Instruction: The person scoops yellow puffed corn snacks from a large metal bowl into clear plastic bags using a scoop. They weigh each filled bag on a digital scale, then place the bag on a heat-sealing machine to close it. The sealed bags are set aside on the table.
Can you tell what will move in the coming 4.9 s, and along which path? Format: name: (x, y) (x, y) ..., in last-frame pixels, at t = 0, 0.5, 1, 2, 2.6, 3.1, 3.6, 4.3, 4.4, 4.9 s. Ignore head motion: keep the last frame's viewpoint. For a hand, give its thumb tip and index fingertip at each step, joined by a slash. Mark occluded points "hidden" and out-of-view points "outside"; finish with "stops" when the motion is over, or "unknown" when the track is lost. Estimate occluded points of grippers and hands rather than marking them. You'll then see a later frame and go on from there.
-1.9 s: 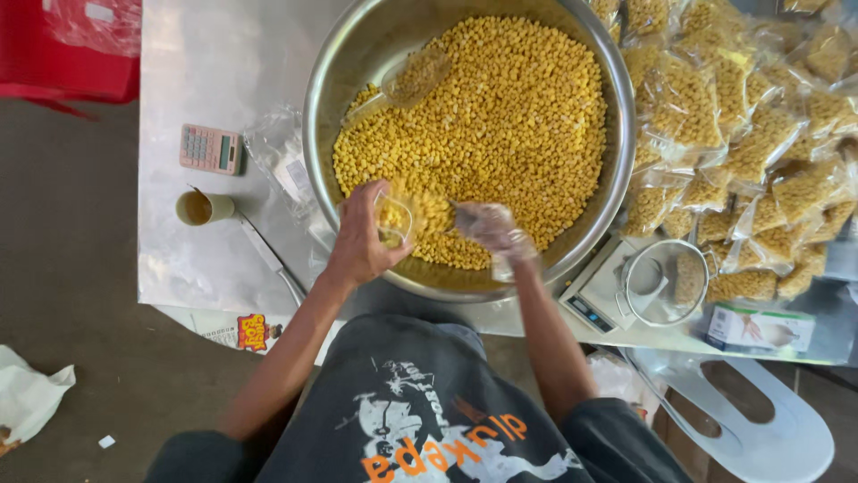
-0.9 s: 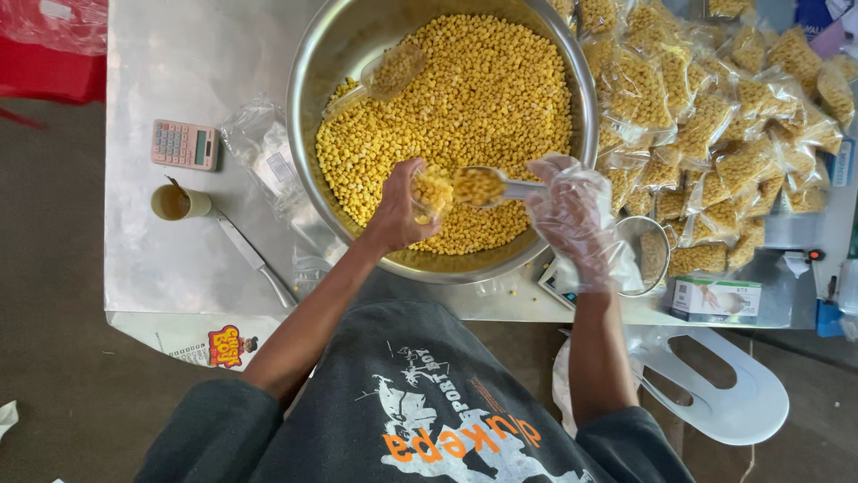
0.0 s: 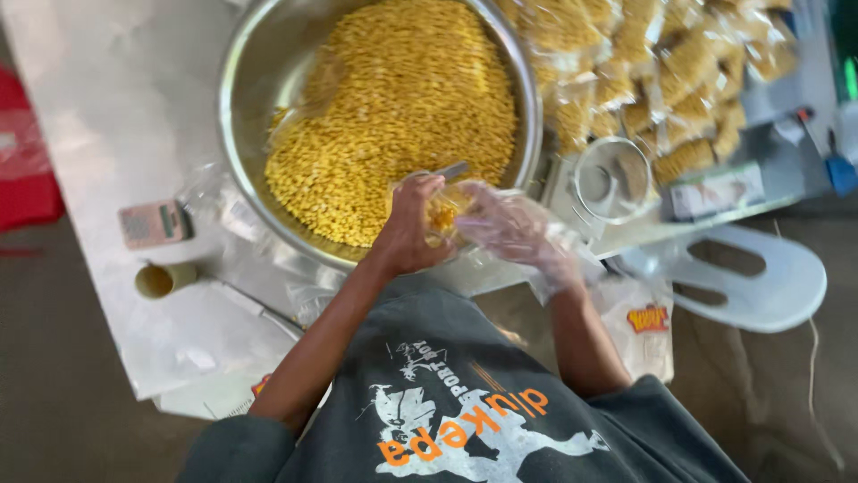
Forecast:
clear plastic bag of corn snacks: (444, 213) (621, 196) (611, 221) (602, 202) (600, 202) (527, 167) (397, 175) (363, 173) (359, 181) (467, 183)
left hand: (453, 241)/(440, 178) (492, 265)/(498, 205) (467, 273)/(466, 231) (444, 271)/(442, 261) (437, 275)/(434, 266) (460, 195)/(482, 207) (393, 171)/(385, 167) (355, 168)/(347, 161) (340, 172)/(343, 173) (435, 192)/(447, 197)
right hand: (475, 224)/(462, 209) (642, 217)/(634, 205) (621, 239)/(619, 232) (581, 261)/(578, 258) (604, 224)/(588, 221) (549, 214)/(547, 210) (424, 221)/(427, 185) (408, 207)/(414, 201) (424, 196)/(429, 189) (530, 202)/(519, 194)

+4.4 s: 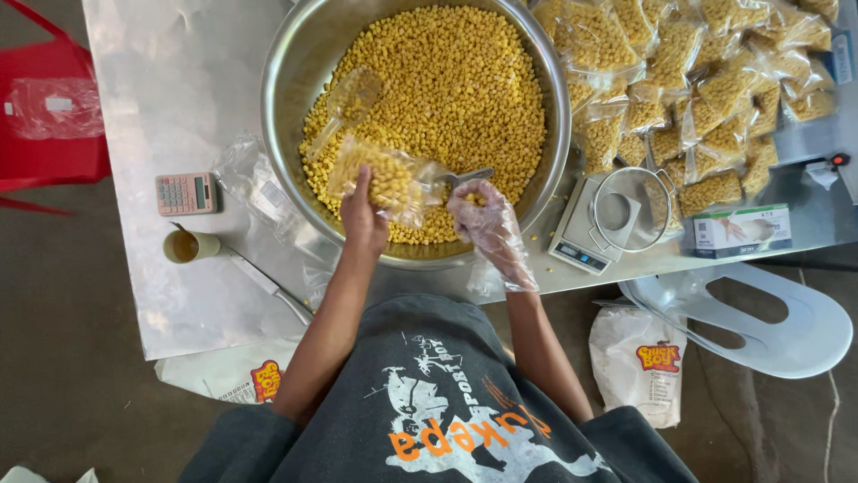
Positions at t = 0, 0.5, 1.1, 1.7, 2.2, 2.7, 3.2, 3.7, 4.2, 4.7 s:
clear plastic bag of corn snacks: (383, 181) (489, 193) (623, 228) (623, 228) (623, 228) (627, 227) (480, 182) (421, 180) (402, 194) (443, 226)
left hand: (367, 171)/(369, 172) (458, 199)/(469, 205) (457, 237)/(462, 242) (447, 245)/(450, 250) (433, 250)/(437, 255) (438, 245)/(439, 250) (453, 185)/(473, 190) (418, 170)/(419, 167) (370, 182)/(383, 178) (417, 217)/(433, 243)
right hand: (448, 201)/(453, 195) (551, 218)/(541, 208) (616, 266)/(607, 260) (572, 292)/(564, 291) (606, 278)/(605, 276) (638, 249)/(634, 244) (545, 222)/(540, 204) (461, 224)/(462, 197) (462, 201)/(471, 185) (466, 223)/(471, 210)

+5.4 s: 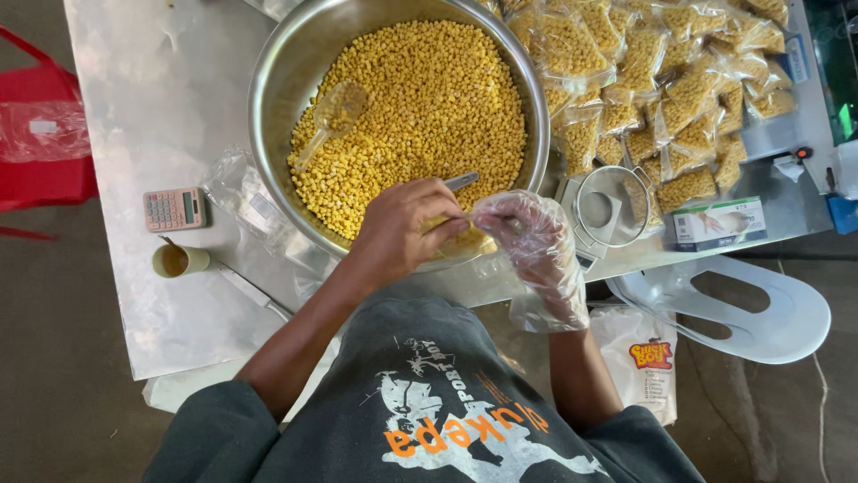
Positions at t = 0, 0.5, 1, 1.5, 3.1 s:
left hand: (465, 233)/(461, 219) (459, 236)/(460, 227) (459, 241)/(459, 232) (438, 207)/(441, 212) (320, 273)/(316, 284)
right hand: (476, 224)/(482, 213) (484, 229)/(495, 219) (485, 237)/(494, 223) (492, 212)/(481, 210) (484, 182)/(450, 180)

